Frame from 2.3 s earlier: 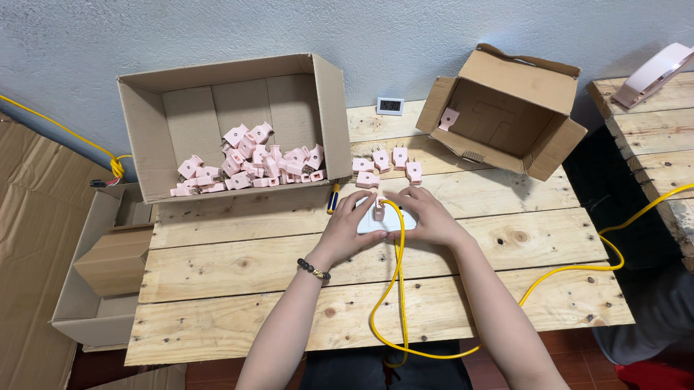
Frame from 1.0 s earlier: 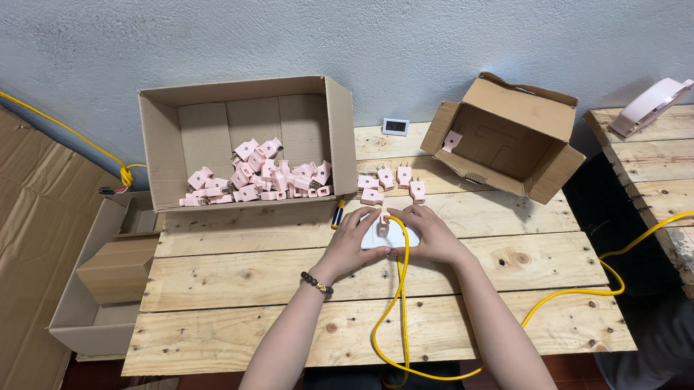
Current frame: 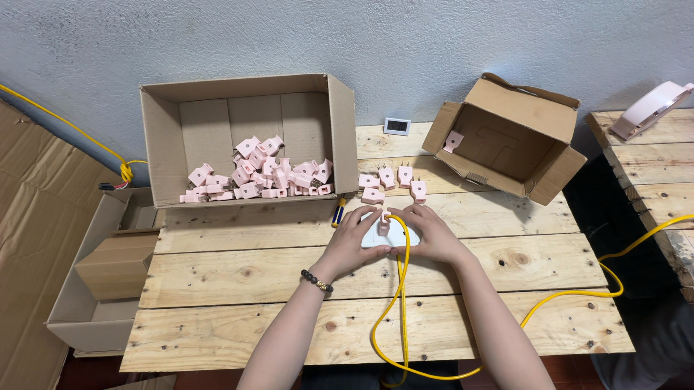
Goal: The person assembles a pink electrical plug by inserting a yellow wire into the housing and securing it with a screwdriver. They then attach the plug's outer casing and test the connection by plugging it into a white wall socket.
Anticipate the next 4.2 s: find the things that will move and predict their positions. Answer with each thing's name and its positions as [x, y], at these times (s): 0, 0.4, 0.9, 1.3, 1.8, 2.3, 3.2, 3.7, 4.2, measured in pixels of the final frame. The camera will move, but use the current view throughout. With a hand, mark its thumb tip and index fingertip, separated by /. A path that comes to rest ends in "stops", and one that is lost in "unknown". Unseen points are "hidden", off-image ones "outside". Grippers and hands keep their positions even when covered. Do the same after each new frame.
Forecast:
left hand: [391, 250]/[381, 211] [391, 250]/[374, 198] [391, 250]/[373, 196] [391, 251]/[381, 210] [391, 250]/[381, 211] [391, 250]/[380, 211] [391, 250]/[376, 197] [391, 250]/[379, 203] [391, 250]/[380, 207]
right hand: [390, 254]/[389, 211] [388, 255]/[395, 194] [390, 254]/[395, 197] [389, 253]/[389, 210] stops

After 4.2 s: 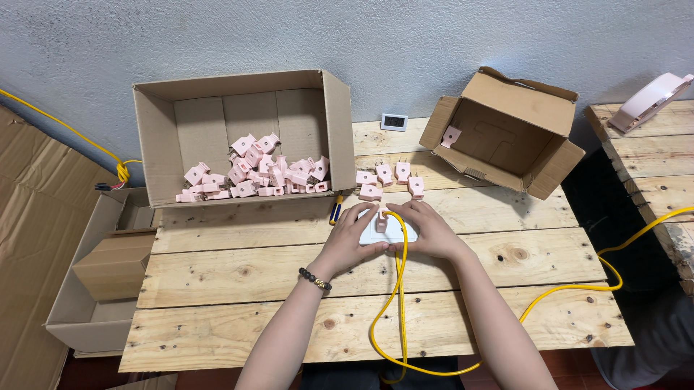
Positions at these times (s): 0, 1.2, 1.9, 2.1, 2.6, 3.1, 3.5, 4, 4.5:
pink plug with yellow cord: [382, 221] [382, 221] [383, 218] [373, 208] [402, 218] [400, 215] [402, 218] stops
left hand: [389, 247]/[377, 204] [389, 248]/[374, 199] [386, 222]/[386, 201] [381, 210]/[383, 195] [404, 222]/[397, 208] [407, 216]/[405, 205] [419, 221]/[413, 208] [392, 243]/[382, 201] [391, 247]/[378, 204]

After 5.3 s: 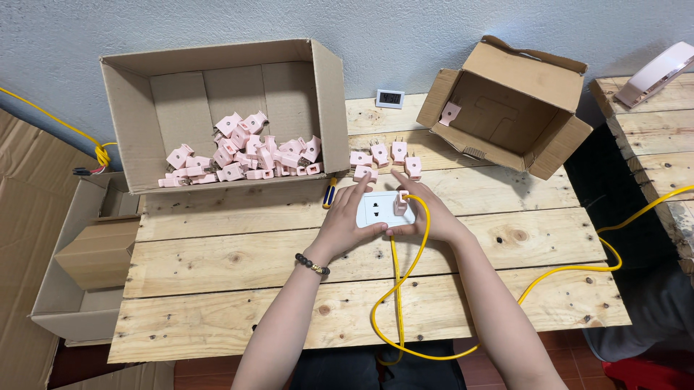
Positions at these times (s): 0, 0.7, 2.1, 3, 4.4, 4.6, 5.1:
left hand: [388, 228]/[369, 175] [387, 227]/[367, 176] [386, 226]/[376, 191] [387, 226]/[369, 174] [386, 225]/[376, 191] stops
right hand: [385, 236]/[391, 170] [384, 237]/[392, 172] [385, 236]/[386, 186] [385, 236]/[391, 170] [385, 236]/[385, 186] [386, 236]/[389, 175] [386, 235]/[387, 183]

